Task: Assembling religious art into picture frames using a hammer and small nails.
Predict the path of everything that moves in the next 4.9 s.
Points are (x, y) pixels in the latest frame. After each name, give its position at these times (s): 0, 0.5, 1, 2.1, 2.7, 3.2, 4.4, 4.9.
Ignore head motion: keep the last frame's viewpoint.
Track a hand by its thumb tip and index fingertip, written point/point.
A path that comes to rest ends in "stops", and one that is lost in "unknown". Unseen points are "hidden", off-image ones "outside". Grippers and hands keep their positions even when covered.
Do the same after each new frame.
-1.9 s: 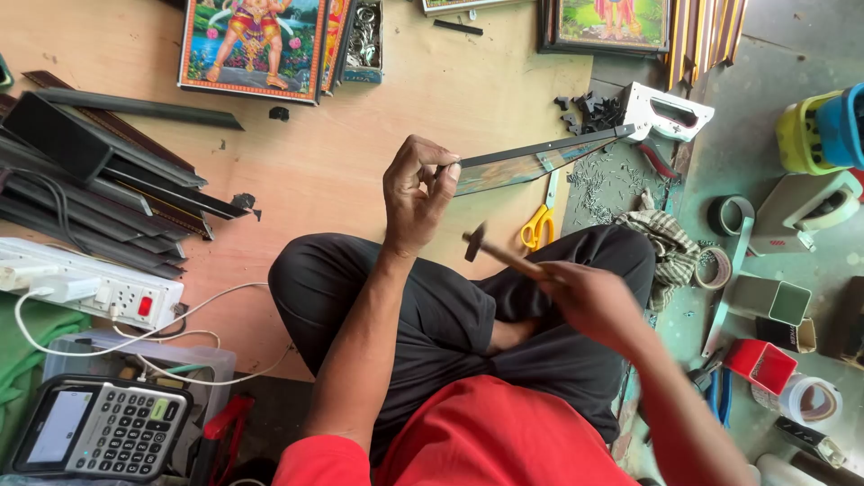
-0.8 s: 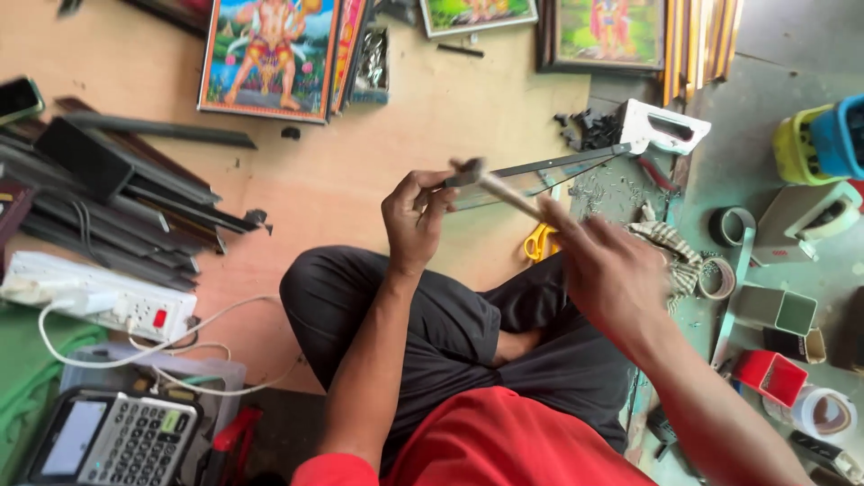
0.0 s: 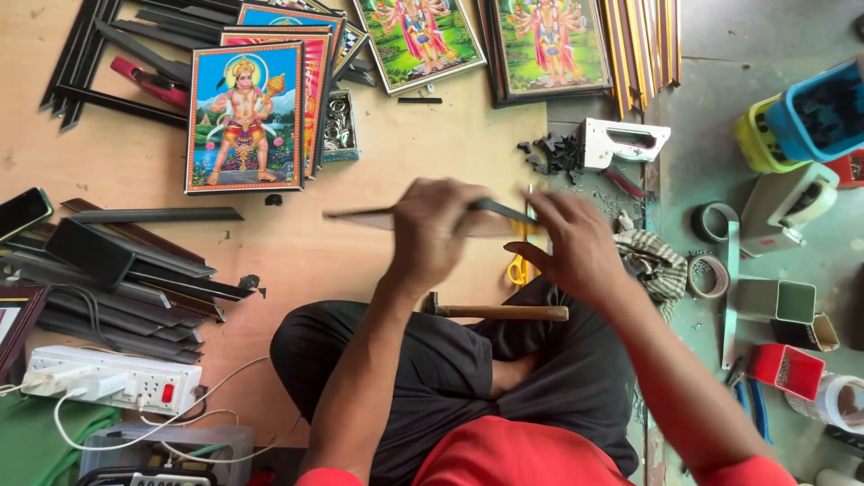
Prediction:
framed blue Hanuman picture: (432, 219) (574, 37) (569, 54) stops
framed blue Hanuman picture: (244, 117) (244, 117) (244, 117) (325, 123) (364, 227) (367, 231) (354, 217) (363, 219)
black plastic corner piece: hidden hidden hidden hidden (550, 176) (483, 192) (457, 196) (467, 199)
left hand: (491, 206)/(485, 195) (359, 176)/(358, 170) (285, 170)/(279, 189) (251, 139)/(234, 132) (448, 201)/(473, 177) (483, 220)/(449, 212) (478, 209)/(448, 194) (482, 206)/(467, 185)
right hand: (511, 247)/(524, 190) (596, 82)/(596, 70) (578, 94)/(574, 102) (542, 173)/(544, 164) (554, 179)/(551, 167) (487, 197)/(488, 172) (474, 211)/(459, 191) (565, 220)/(573, 197)

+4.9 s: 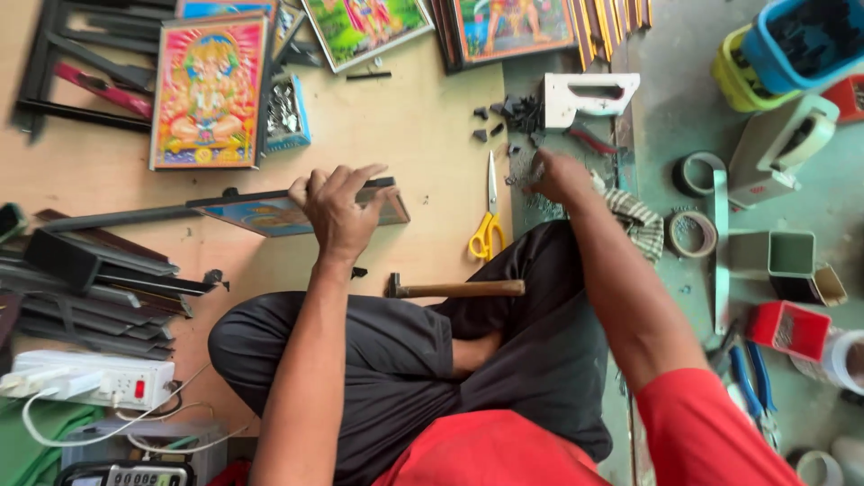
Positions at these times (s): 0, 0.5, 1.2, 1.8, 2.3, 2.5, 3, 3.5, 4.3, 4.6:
wooden-handled hammer: (452, 289) (452, 289) (452, 289) (452, 289) (452, 289) (452, 289) (452, 289) (452, 289) (459, 194) (496, 192)
framed blue Hanuman picture: (286, 212) (297, 217) (285, 221) (283, 209) (273, 209) (269, 208) (283, 214) (275, 206) stops
left hand: (400, 189)/(382, 168) (379, 191)/(377, 180) (396, 202)/(387, 190) (409, 198)/(386, 185) (403, 186)/(380, 179) (401, 184)/(377, 178) (398, 195)/(389, 186) (393, 190)/(384, 185) stops
right hand: (527, 192)/(534, 168) (522, 178)/(528, 174) (510, 123)/(505, 126) (540, 158)/(530, 149) (396, 173)/(397, 169) (393, 177)/(395, 172) (402, 192)/(394, 181) (425, 247)/(424, 206) (486, 224)/(473, 189) (505, 217)/(490, 190)

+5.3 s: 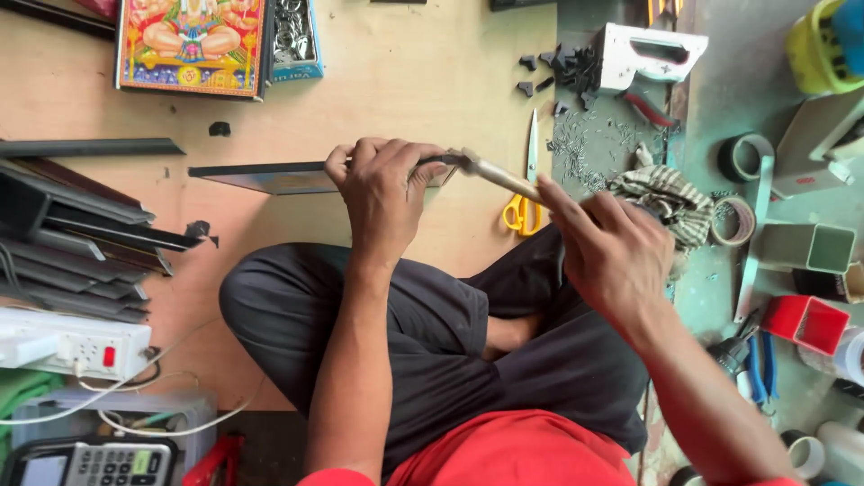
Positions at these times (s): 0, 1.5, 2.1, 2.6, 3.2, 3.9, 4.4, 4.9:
wooden-handled hammer: (513, 182) (497, 266) (497, 266) (497, 266) (497, 266) (483, 260) (475, 167) (489, 158)
framed blue Hanuman picture: (311, 177) (462, 150) (456, 151) (418, 154) (431, 148) (448, 149) stops
black plastic corner piece: hidden (361, 145) (358, 144) (356, 143) (354, 144) (371, 153) (378, 150) (370, 152)
left hand: (446, 159)/(438, 145) (369, 152)/(351, 137) (364, 152)/(368, 134) (362, 150)/(355, 133) (354, 150)/(354, 132) (365, 152)/(363, 150) (371, 152)/(372, 150) (373, 160)/(367, 146)
right hand: (558, 214)/(547, 172) (605, 133)/(611, 125) (614, 129)/(614, 127) (483, 120)/(485, 113) (368, 141)/(365, 128) (497, 269)/(476, 243) (546, 213)/(524, 158) (555, 205)/(525, 204)

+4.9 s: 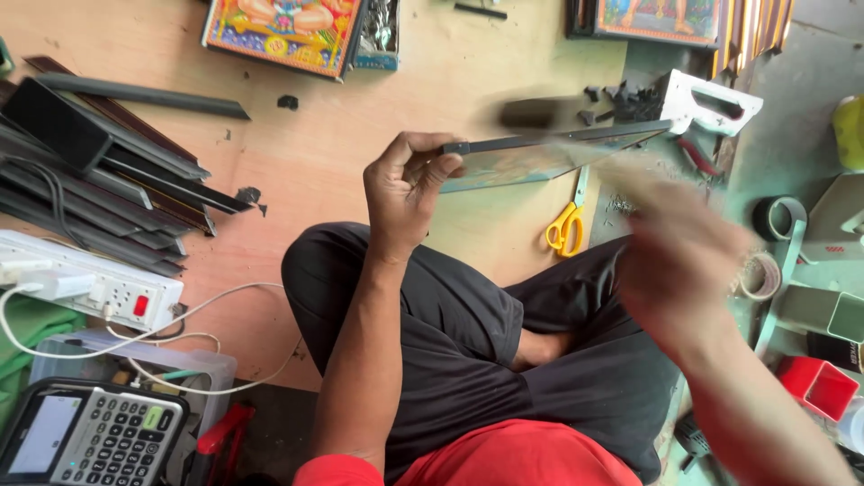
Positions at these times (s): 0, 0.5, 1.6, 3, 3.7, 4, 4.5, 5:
wooden-handled hammer: (601, 162) (568, 194) (525, 261) stops
framed blue Hanuman picture: (533, 158) (500, 149) (399, 128) (403, 136) (406, 137) (414, 138) (416, 138) (408, 138)
black plastic corner piece: (456, 149) (411, 125) (318, 94) (317, 100) (315, 113) (334, 111) stops
black plastic corner piece: hidden hidden (605, 112) (526, 147) (531, 142) (548, 158) (551, 156) (543, 157)
left hand: (459, 156)/(454, 143) (407, 135)/(399, 122) (538, 154)/(506, 129) (556, 176)/(511, 126) (543, 153)/(522, 130) (557, 166)/(543, 144) (573, 177)/(530, 145) (557, 166)/(531, 145)
right hand: (641, 217)/(628, 207) (617, 229)/(607, 183) (599, 116)/(605, 110) (625, 115)/(627, 108) (626, 184)/(627, 181) (636, 168)/(640, 168) (612, 138)/(613, 132) (551, 149)/(556, 143)

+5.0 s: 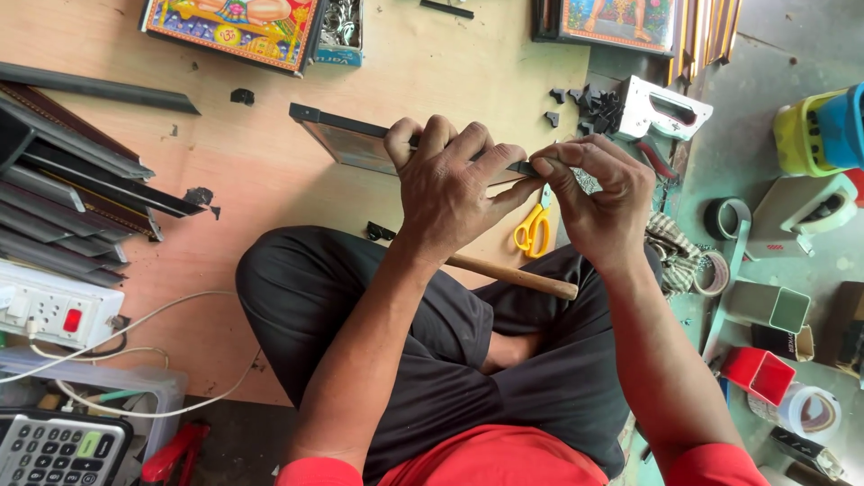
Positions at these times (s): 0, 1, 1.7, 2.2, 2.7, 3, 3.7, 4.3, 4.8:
wooden-handled hammer: (502, 273) (502, 273) (645, 233) (695, 226) (662, 224) (654, 225) (614, 208) (503, 292) (495, 282)
framed blue Hanuman picture: (385, 146) (398, 144) (406, 147) (400, 144) (400, 146) (402, 145) (401, 146) (396, 152) (505, 152)
black plastic corner piece: (527, 169) (537, 168) (543, 173) (542, 171) (542, 170) (541, 170) (543, 163) (508, 156) (401, 143)
left hand: (541, 179)/(515, 156) (532, 168)/(527, 164) (536, 173)/(530, 169) (537, 170)/(528, 164) (533, 173)/(531, 166) (533, 172)/(527, 167) (530, 170)/(516, 150) (507, 160)/(492, 143) (412, 153)/(403, 141)
right hand: (536, 161)/(540, 154) (537, 210)/(555, 164) (668, 275)/(683, 232) (700, 268)/(721, 237) (681, 269)/(695, 234) (670, 269)/(681, 230) (676, 264)/(677, 214) (543, 321)/(537, 287) (576, 202)/(595, 190)

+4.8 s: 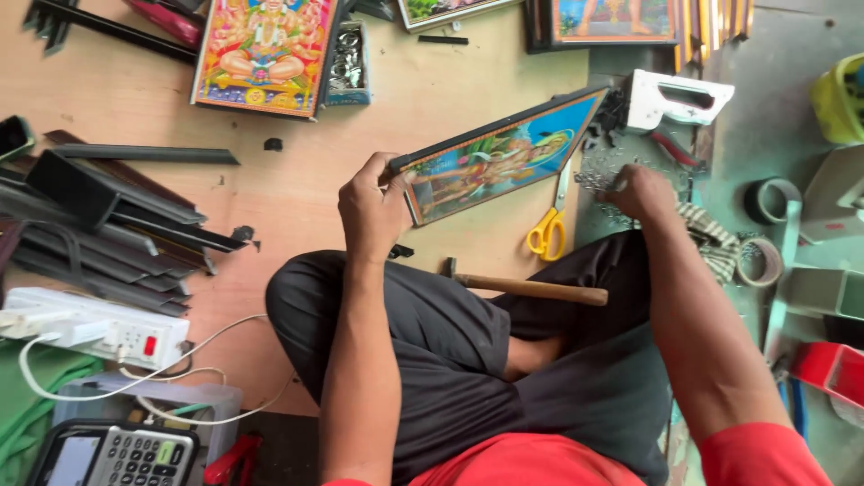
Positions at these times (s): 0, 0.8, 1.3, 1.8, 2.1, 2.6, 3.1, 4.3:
wooden-handled hammer: (522, 288) (522, 288) (522, 288) (522, 288) (522, 288) (522, 288) (538, 207) (488, 166)
framed blue Hanuman picture: (494, 159) (504, 159) (500, 160) (496, 162) (498, 158) (509, 154) (508, 159) (515, 160)
black plastic corner piece: (398, 163) (415, 166) (425, 158) (429, 155) (431, 153) (435, 150) (436, 153) (426, 153)
left hand: (409, 171)/(400, 162) (416, 176)/(414, 155) (425, 162)/(426, 141) (423, 155)/(425, 143) (422, 155)/(420, 148) (426, 152)/(424, 148) (428, 155)/(425, 157) (426, 156)/(423, 148)
right hand: (597, 202)/(617, 188) (645, 158)/(645, 157) (470, 151)/(468, 139) (432, 150)/(432, 146) (422, 156)/(421, 146) (469, 243)/(459, 199) (552, 261)/(545, 229) (562, 209)/(538, 162)

